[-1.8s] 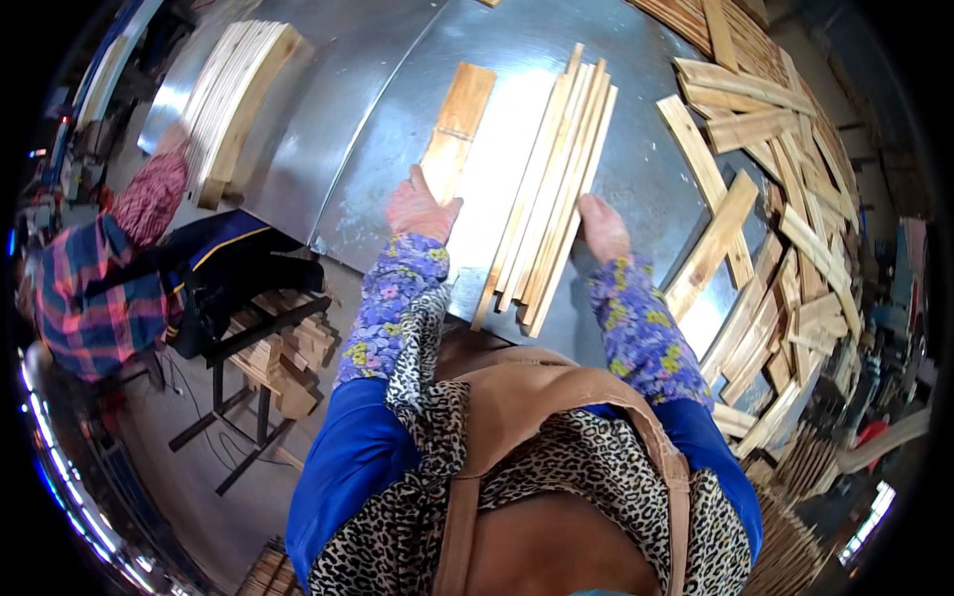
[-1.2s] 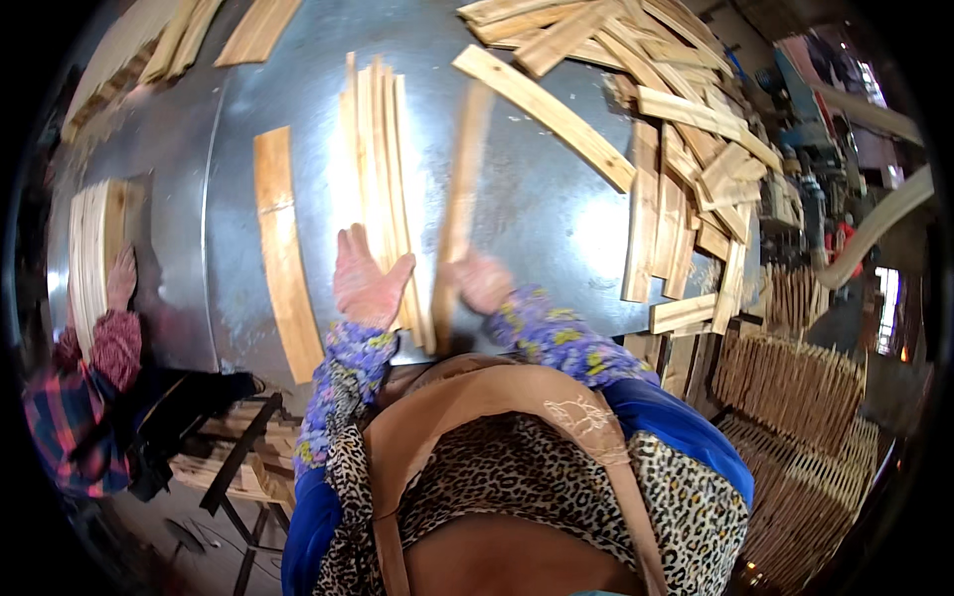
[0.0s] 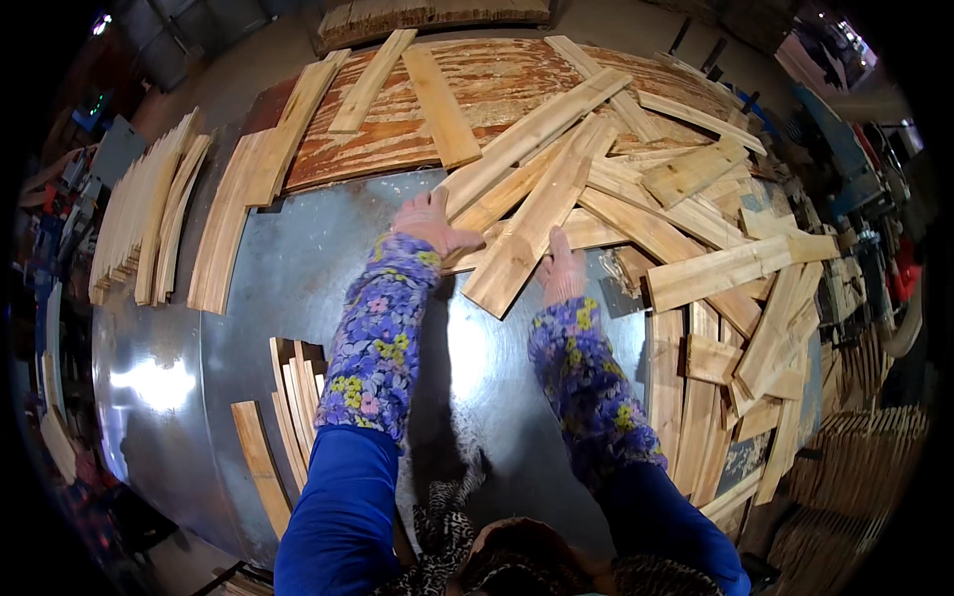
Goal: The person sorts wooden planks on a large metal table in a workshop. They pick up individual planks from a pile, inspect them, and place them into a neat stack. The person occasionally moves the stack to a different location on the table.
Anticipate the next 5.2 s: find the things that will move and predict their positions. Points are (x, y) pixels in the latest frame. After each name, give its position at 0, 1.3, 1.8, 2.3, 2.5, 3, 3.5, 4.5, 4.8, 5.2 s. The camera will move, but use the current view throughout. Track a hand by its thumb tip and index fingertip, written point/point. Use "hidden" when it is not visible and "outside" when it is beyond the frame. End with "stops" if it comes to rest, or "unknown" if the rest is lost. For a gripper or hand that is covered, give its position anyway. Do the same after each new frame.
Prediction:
stack of wooden planks: (301, 402) (301, 402) (301, 402) (301, 402) (301, 402) (290, 515) (296, 521) (313, 473) (305, 471) (305, 471)
pale wooden plank: (540, 216) (423, 344) (399, 339) (404, 350) (360, 370) (334, 452) (327, 490) hidden hidden hidden
golden wooden plank: (441, 104) (440, 105) (378, 300) (370, 233) (373, 248) (365, 492) (323, 546) stops
knotted wooden plank: (723, 271) (723, 271) (723, 271) (723, 271) (723, 271) (457, 510) (435, 478) (330, 465) hidden hidden
tan wooden plank: hidden hidden hidden hidden hidden (576, 490) (576, 490) (576, 490) (545, 329) (463, 405)
left hand: (476, 237)/(439, 193) (451, 458)/(447, 438) (459, 434)/(449, 415) (438, 435)/(423, 415) (401, 461)/(389, 452) (378, 537)/(356, 520) (387, 554)/(366, 533) (378, 548)/(347, 524) (415, 517)/(394, 491) (473, 455)/(456, 430)
right hand: (555, 228)/(561, 233) (481, 149)/(485, 151) (475, 424)/(476, 368) (434, 302)/(454, 246) (448, 314)/(468, 255) (459, 503)/(470, 445) (450, 494)/(467, 471) (438, 450)/(448, 413) (518, 357)/(519, 312) (515, 426)/(534, 386)

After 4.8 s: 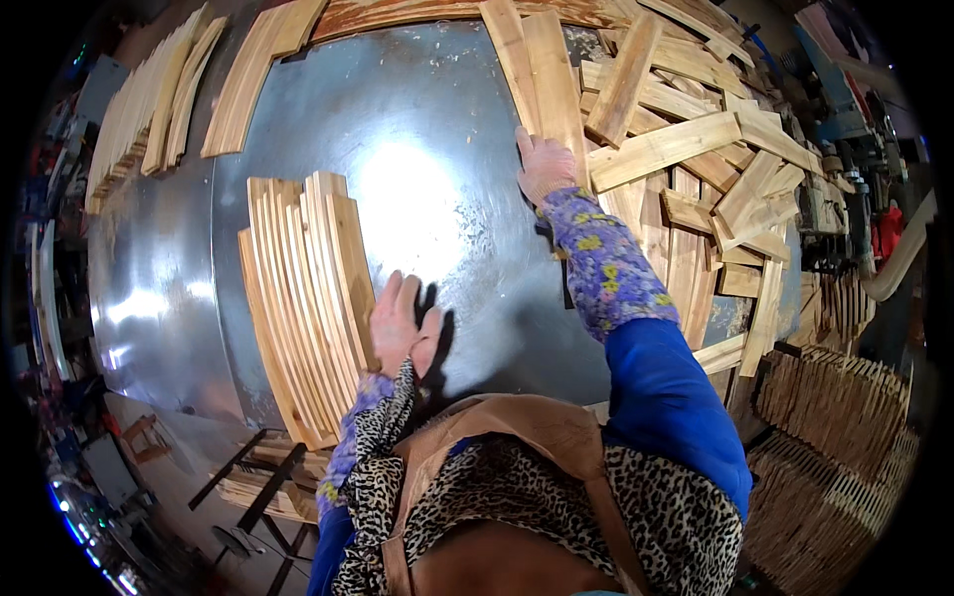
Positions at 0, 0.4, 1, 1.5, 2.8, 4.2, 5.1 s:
tan wooden plank: (555, 97) (491, 152) (447, 180) (439, 250) hidden hidden hidden
tan wooden plank: (510, 60) (510, 60) (498, 149) (439, 238) (359, 230) hidden hidden
pale wooden plank: (663, 149) (663, 149) (663, 149) (640, 135) (593, 153) (417, 333) hidden
small bunch of planks: hidden hidden hidden (582, 153) (584, 226) (485, 248) (393, 220)
left hand: (430, 311)/(412, 281) (484, 254)/(466, 243) (458, 259)/(469, 239) (445, 304)/(437, 293) (482, 185)/(463, 138) (461, 341)/(419, 319) (376, 267)/(410, 250)
right hand: (523, 173)/(524, 136) (522, 230)/(537, 197) (521, 203)/(516, 185) (570, 177)/(612, 148) (582, 210)/(610, 173) (474, 267)/(480, 237) (416, 301)/(418, 281)

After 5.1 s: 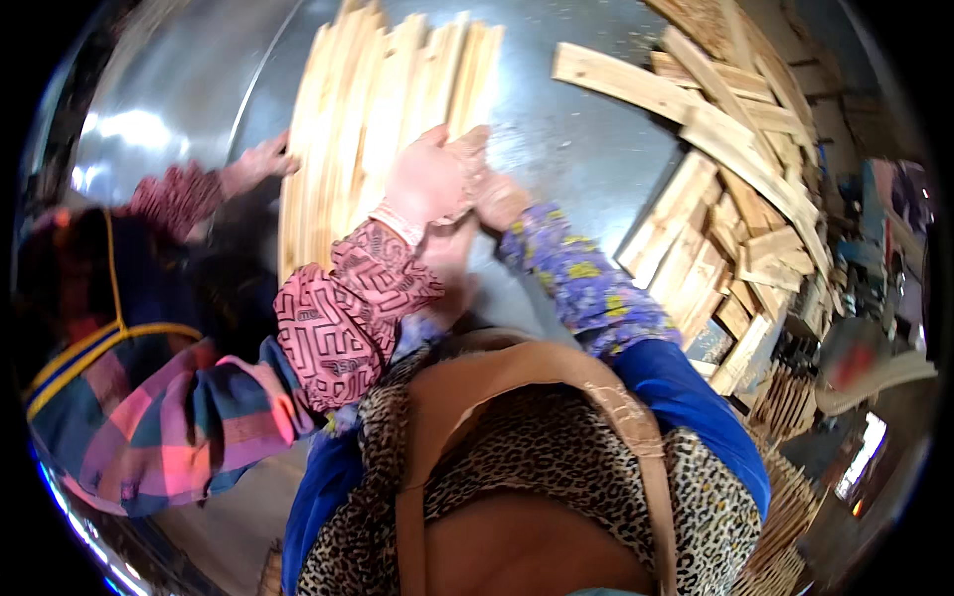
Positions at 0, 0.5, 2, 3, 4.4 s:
knotted wooden plank: hidden (616, 101) (498, 98) (435, 146) (398, 142)
pale wooden plank: hidden (632, 137) (527, 119) (449, 137) (419, 134)
brown-streaked plank: (634, 82) (634, 82) (634, 82) (586, 106) (427, 157)
left hand: (446, 125)/(481, 129) (474, 261)/(480, 221) (521, 159)/(491, 148) (421, 165)/(446, 164) (408, 256)/(369, 212)
right hand: (458, 182)/(463, 166) (660, 126)/(668, 84) (536, 92)/(539, 95) (594, 186)/(621, 156) (431, 209)/(437, 191)

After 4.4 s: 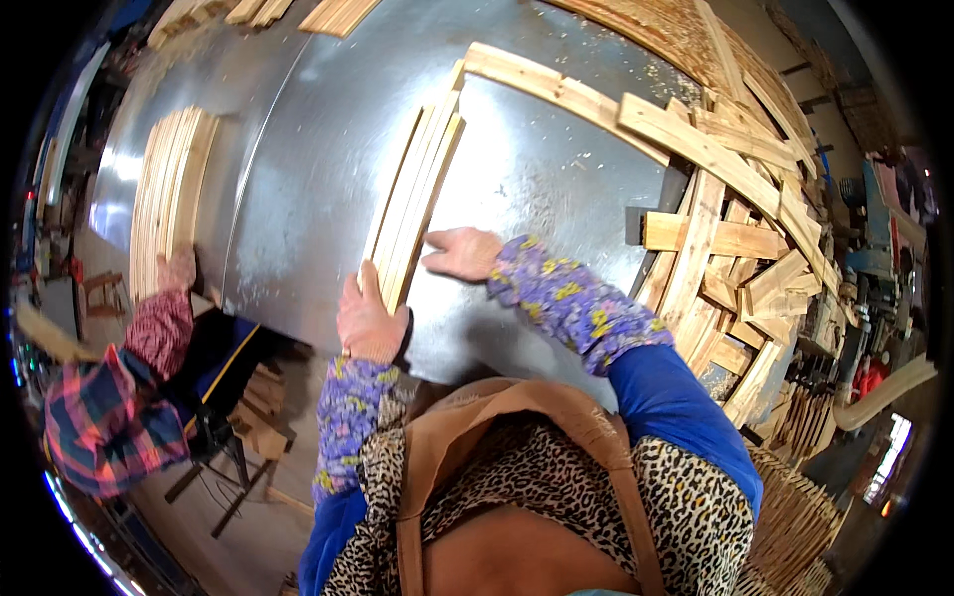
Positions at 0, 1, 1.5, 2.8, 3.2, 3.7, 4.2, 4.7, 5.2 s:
knotted wooden plank: (395, 194) (386, 174) (386, 174) hidden hidden hidden hidden hidden hidden
pale wooden plank: (414, 186) (407, 162) (407, 162) hidden hidden hidden hidden hidden hidden
brown-streaked plank: (425, 209) (415, 186) hidden hidden hidden hidden hidden hidden hidden
pale wooden plank: (563, 97) (563, 97) (496, 96) (415, 199) hidden hidden hidden hidden hidden
pale wooden plank: (701, 152) (536, 137) (421, 175) (410, 177) hidden hidden hidden hidden hidden
grainy wooden plank: hidden hidden (721, 178) (529, 256) (475, 234) (442, 207) (442, 207) (442, 207) hidden
brown-streaked plank: hidden hidden hidden (625, 159) (625, 159) (625, 159) (532, 175) (475, 146) (426, 156)
tan wooden plank: hidden hidden hidden (755, 217) (755, 217) (712, 193) (610, 209) (521, 204) (442, 167)
golden wooden plank: hidden hidden hidden hidden (659, 86) (659, 86) (659, 86) (659, 86) (641, 51)
pale wooden plank: hidden hidden hidden hidden hidden hidden (726, 96) (726, 96) (685, 59)
left hand: (400, 309)/(363, 264) (391, 288)/(350, 244) (398, 294)/(358, 247) (393, 288)/(342, 243) (396, 289)/(343, 241) (377, 301)/(334, 247) (541, 230)/(544, 231) (475, 238)/(462, 233) (415, 293)/(391, 247)
right hand: (422, 264)/(432, 243) (499, 123)/(496, 130) (527, 176)/(553, 148) (469, 284)/(476, 277) (402, 348)/(415, 338) (699, 210)/(706, 167) (586, 182)/(571, 177) (508, 135)/(510, 150) (615, 76)/(648, 72)

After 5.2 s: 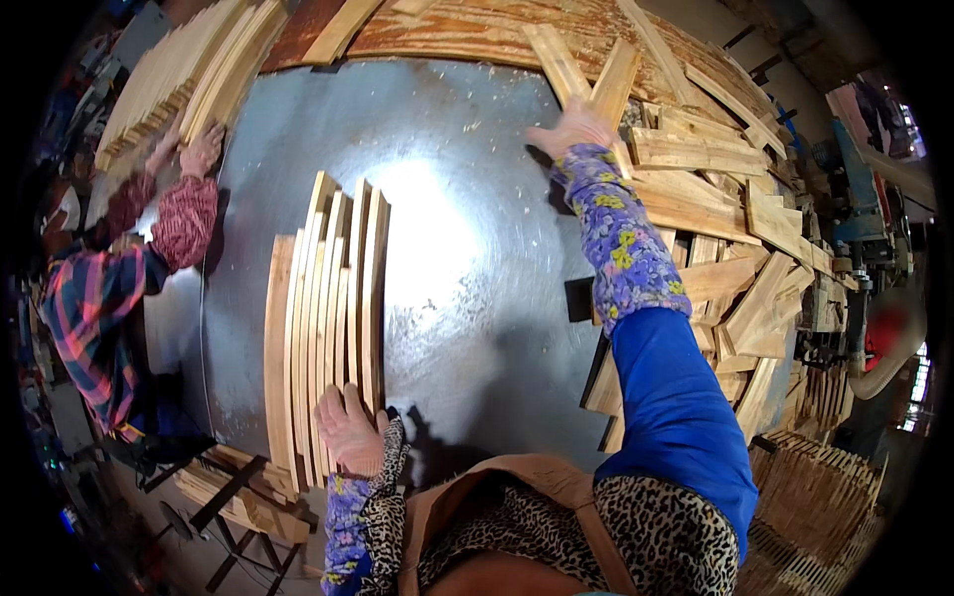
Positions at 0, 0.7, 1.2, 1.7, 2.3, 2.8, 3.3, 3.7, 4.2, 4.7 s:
golden wooden plank: (566, 82) (479, 275) (384, 328) (375, 333) (375, 333) hidden hidden hidden hidden hidden
pale wooden plank: (611, 92) (474, 273) (488, 272) (436, 293) (404, 316) (378, 298) hidden hidden hidden hidden
tan wooden plank: hidden (635, 291) (635, 291) (617, 310) (572, 246) (390, 319) hidden hidden hidden hidden
knotted wooden plank: hidden hidden hidden hidden (600, 168) (507, 151) (415, 134) (379, 137) (378, 140) (327, 235)
reddish wooden plank: hidden hidden hidden hidden hidden (701, 228) (701, 228) (551, 302) (325, 372) (325, 372)
plank with dark mark: hidden hidden hidden hidden hidden hidden hidden (711, 230) (711, 230) (528, 224)
left hand: (381, 418)/(347, 385) (482, 343)/(488, 336) (374, 426)/(345, 406) (406, 401)/(389, 381) (370, 441)/(339, 414) (315, 399)/(369, 384) (401, 437)/(370, 409) (405, 278)/(385, 258) (454, 183)/(437, 154) (325, 311)/(312, 288)
right hand: (536, 134)/(574, 114) (489, 400)/(481, 374) (502, 333)/(505, 305) (634, 276)/(618, 275) (554, 244)/(573, 230) (561, 191)/(553, 152) (486, 182)/(494, 167) (565, 318)/(537, 273) (597, 303)/(605, 266) (566, 246)/(571, 245)

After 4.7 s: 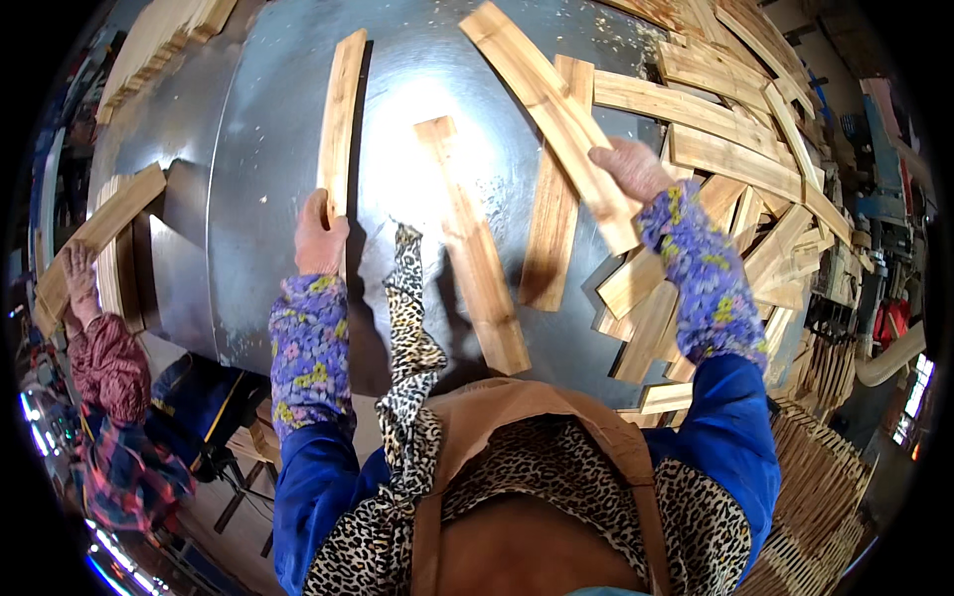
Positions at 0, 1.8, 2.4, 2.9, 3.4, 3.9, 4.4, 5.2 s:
knotted wooden plank: (340, 142) (311, 270) stops
grainy wooden plank: (556, 194) (410, 194) (391, 202) (364, 211) (400, 211) (278, 146) (247, 18) hidden
plank with dark mark: (549, 127) (474, 194) (404, 208) (368, 214) (395, 220) (267, 142) (244, 10) (226, 34)
tan wooden plank: hidden (586, 98) (532, 92) (485, 168) (435, 213) (321, 263) hidden hidden
pale wooden plank: hidden hidden hidden (629, 141) (629, 141) (629, 141) (411, 117) (277, 89)
grainy wooden plank: hidden hidden hidden hidden hidden (588, 78) (588, 78) (338, 92)
left hand: (336, 217)/(323, 194) (414, 302)/(407, 288) (407, 306)/(397, 295) (392, 302)/(376, 293) (400, 319)/(383, 308) (284, 218)/(279, 219) (234, 42)/(219, 44) (318, 152)/(294, 127)
right hand: (587, 152)/(592, 157) (526, 230)/(512, 207) (575, 122)/(568, 79) (485, 142)/(494, 148) (445, 200)/(450, 201) (336, 307)/(349, 258) (403, 277)/(403, 233) (412, 171)/(440, 119)

